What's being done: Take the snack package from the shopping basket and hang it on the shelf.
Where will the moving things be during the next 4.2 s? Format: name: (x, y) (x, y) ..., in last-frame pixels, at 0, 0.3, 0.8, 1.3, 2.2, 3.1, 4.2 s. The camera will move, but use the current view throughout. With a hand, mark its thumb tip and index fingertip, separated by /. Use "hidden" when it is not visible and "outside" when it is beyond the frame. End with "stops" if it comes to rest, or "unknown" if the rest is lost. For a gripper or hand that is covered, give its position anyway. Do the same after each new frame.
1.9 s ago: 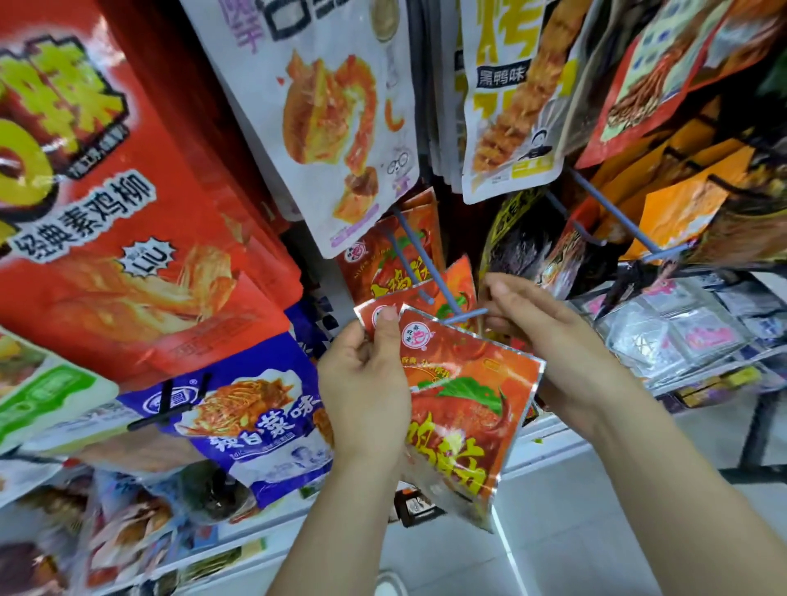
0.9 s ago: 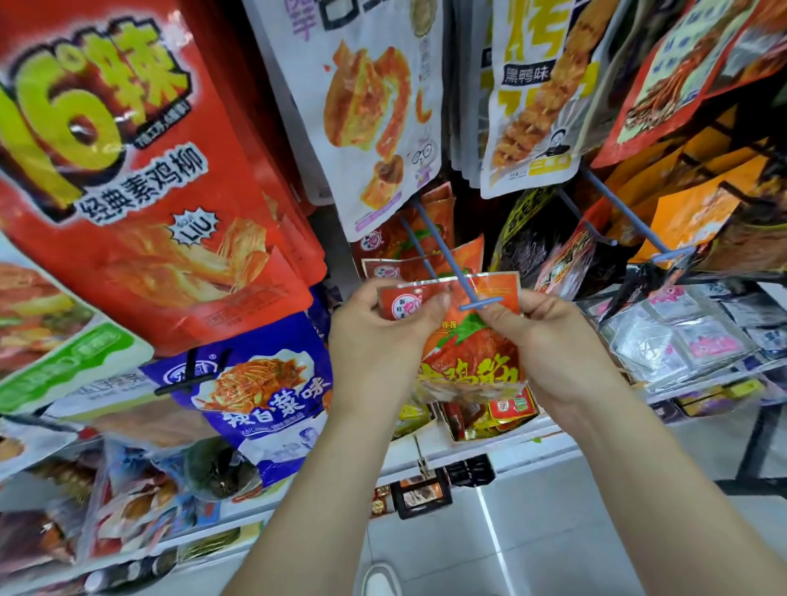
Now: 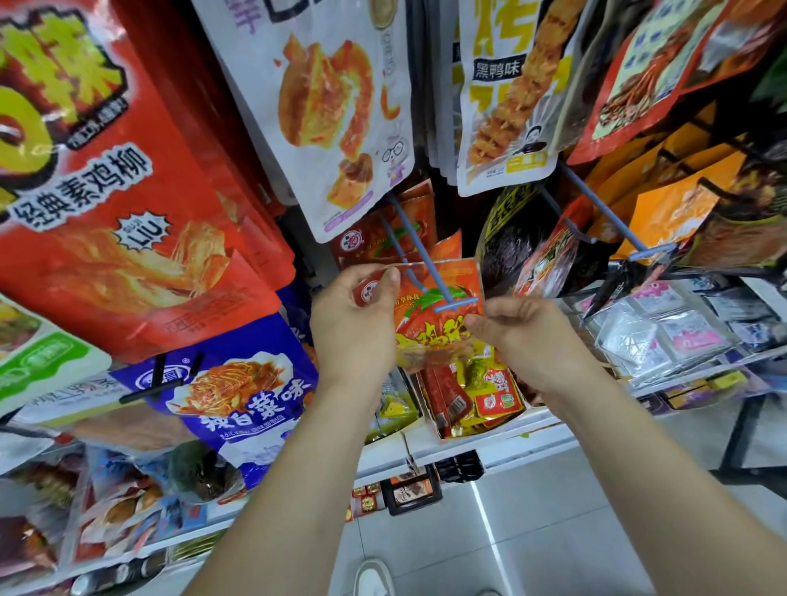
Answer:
red-orange snack packet with yellow lettering: (427, 313) (415, 296) (409, 273) (427, 296) hidden hidden hidden
left hand: (394, 261)/(398, 259) (397, 346)/(402, 298) (392, 307)/(381, 231) (447, 477)/(489, 481) outside outside outside
right hand: (464, 315)/(459, 315) (454, 293)/(446, 296) (451, 313)/(455, 273) (713, 496)/(701, 487) unknown

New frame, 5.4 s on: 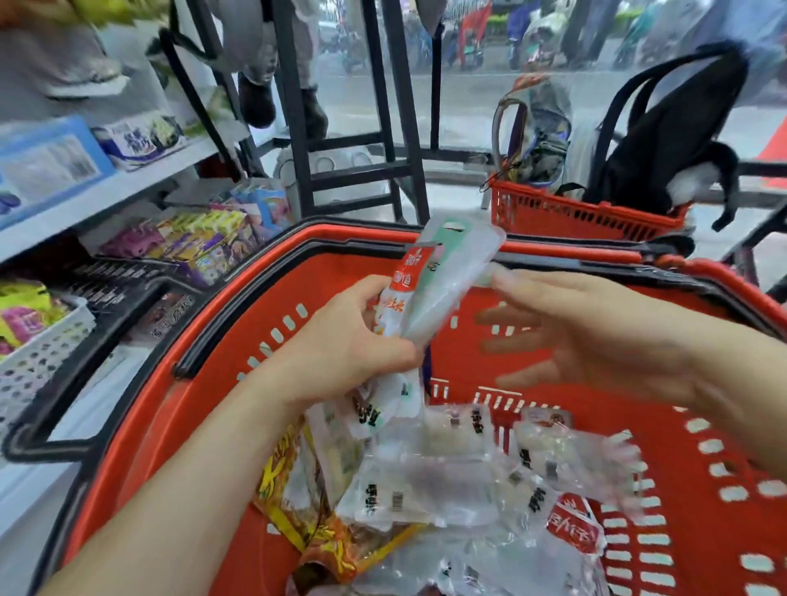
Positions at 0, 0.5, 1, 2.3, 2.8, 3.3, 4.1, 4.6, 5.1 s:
small red and white fish snack packet: (398, 299) (464, 265) (360, 283) (118, 292) hidden hidden hidden hidden hidden
white and mint bamboo shoot packet with yellow pepper: (440, 289) (508, 308) (484, 307) (243, 217) hidden hidden hidden hidden hidden
left hand: (419, 361)/(426, 303) (527, 336)/(475, 217) (404, 274)/(389, 264) (124, 116)/(139, 118) unknown
right hand: (487, 289)/(449, 279) (499, 246)/(541, 103) (457, 285)/(477, 187) (459, 208)/(466, 107) unknown

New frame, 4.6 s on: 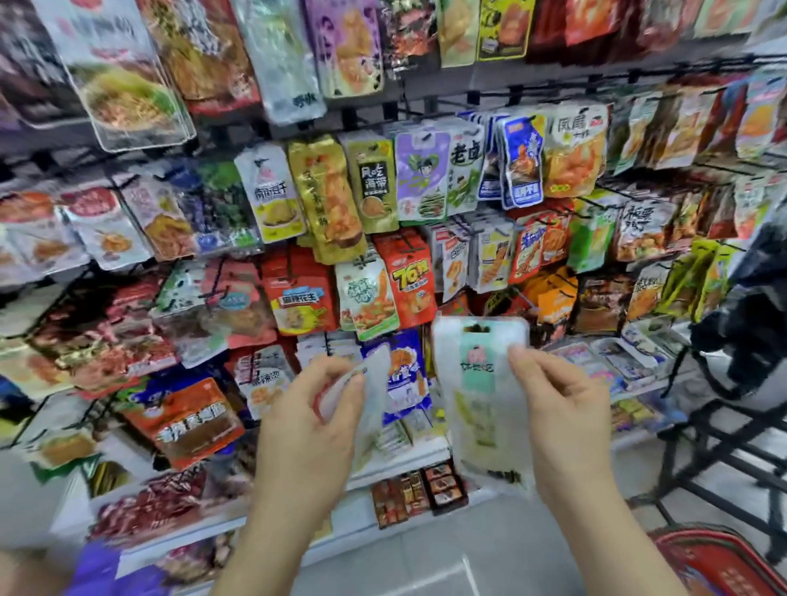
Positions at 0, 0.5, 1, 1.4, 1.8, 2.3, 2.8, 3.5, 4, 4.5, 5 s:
small red and white fish snack packet: hidden hidden (353, 317) (292, 234) (55, 186) (36, 272) (65, 240) (79, 234) (92, 236) (87, 231) (108, 225)
white and mint bamboo shoot packet: (484, 403) (387, 368) (449, 276) (331, 281) (118, 255) (67, 326) (81, 298) (85, 297) (88, 294) (99, 294) (100, 277)
left hand: (363, 369)/(371, 381) (409, 394)/(407, 330) (351, 251)/(367, 263) (287, 195)/(291, 194) (15, 138)/(23, 158) (1, 244)/(16, 248) (21, 197)/(54, 203) (53, 199)/(47, 188) (62, 206)/(65, 195) (83, 235)/(54, 199) (81, 248)/(73, 202)
right hand: (513, 346)/(501, 352) (377, 358)/(382, 347) (450, 240)/(442, 257) (308, 252)/(309, 263) (83, 211)/(68, 218) (73, 295)/(33, 302) (97, 268)/(67, 265) (99, 264)/(74, 261) (101, 259)/(75, 258) (108, 261)/(88, 255) (105, 236)/(84, 231)

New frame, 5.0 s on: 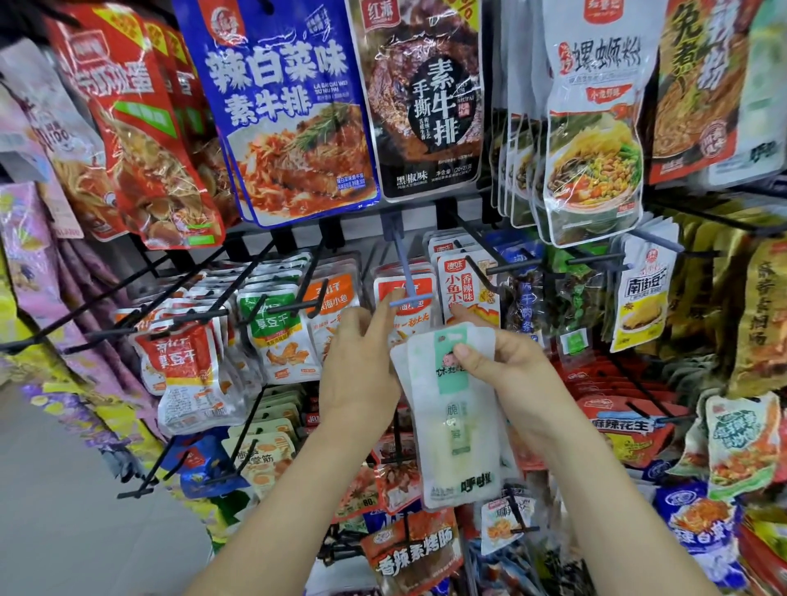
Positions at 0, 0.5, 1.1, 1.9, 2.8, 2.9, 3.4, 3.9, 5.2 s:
small red and white fish snack packet: (408, 317) (406, 298) (409, 303) (402, 305) stops
white and mint bamboo shoot packet with yellow pepper: hidden hidden hidden hidden (786, 526) outside outside outside outside
white and mint bamboo shoot packet: (455, 415) (454, 401) (474, 409) (468, 444) (604, 568) outside outside outside outside
left hand: (385, 350)/(385, 290) (369, 363)/(385, 279) (428, 313)/(388, 249) (445, 384)/(448, 380) (592, 458)/(544, 373) (687, 477)/(637, 376) outside outside outside
right hand: (449, 349)/(438, 346) (450, 328)/(434, 318) (482, 345)/(465, 340) (500, 380)/(463, 398) outside outside outside outside outside

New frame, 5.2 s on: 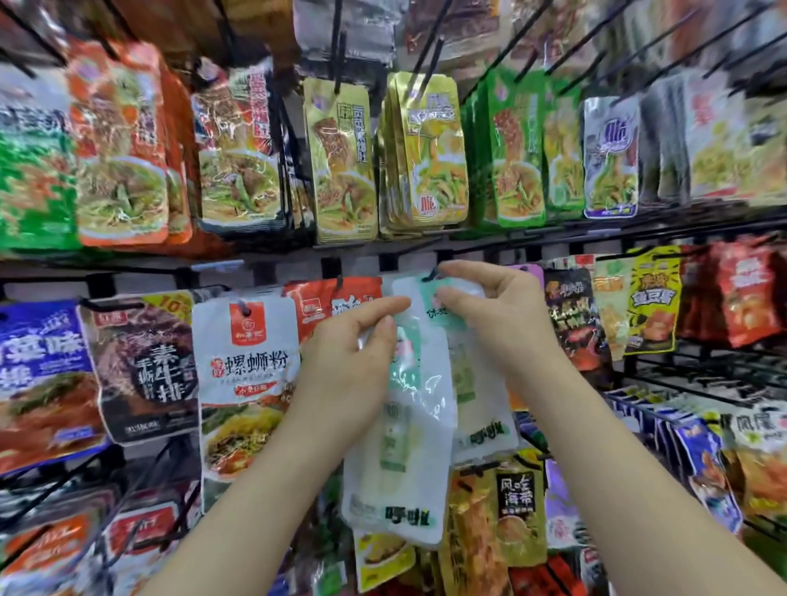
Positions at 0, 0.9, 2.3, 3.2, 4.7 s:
white and mint bamboo shoot packet: (400, 424) (450, 368) (421, 350) hidden hidden
left hand: (390, 314)/(413, 293) (425, 275)/(429, 251) (391, 385)/(403, 351) outside unknown
right hand: (434, 288)/(436, 265) (454, 278)/(450, 268) (491, 370)/(474, 354) unknown

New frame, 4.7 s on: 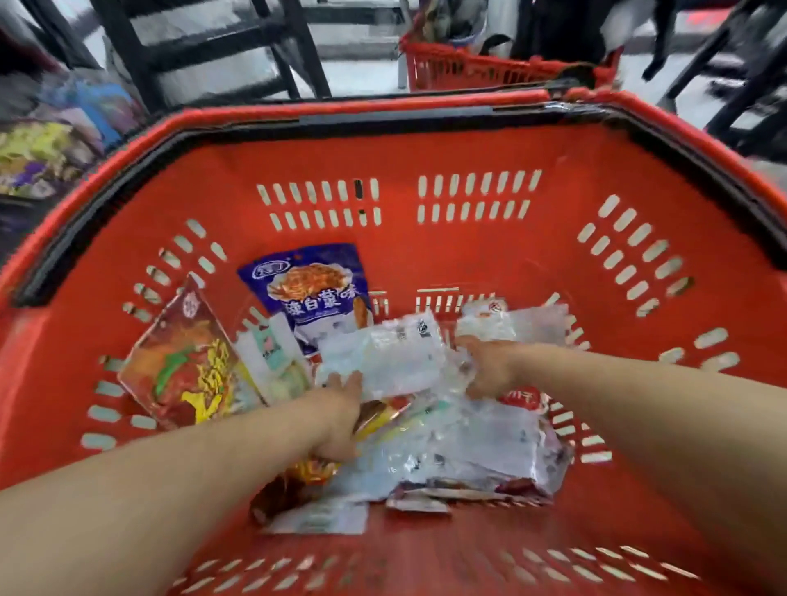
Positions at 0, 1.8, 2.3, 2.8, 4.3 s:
orange snack packets with yellow borders: (338, 449) (337, 298) (428, 316) (381, 264) (344, 268)
bunch of white and silver snack packets: hidden (522, 270) (508, 207) (391, 134) (422, 108)
left hand: (355, 453)/(356, 366) (271, 231)/(346, 255) (373, 273)/(413, 169) (356, 200)/(358, 190) (381, 155)/(389, 52)
right hand: (466, 389)/(456, 338) (491, 212)/(442, 179) (435, 197)/(263, 14) (406, 82)/outside (339, 178)/(318, 164)

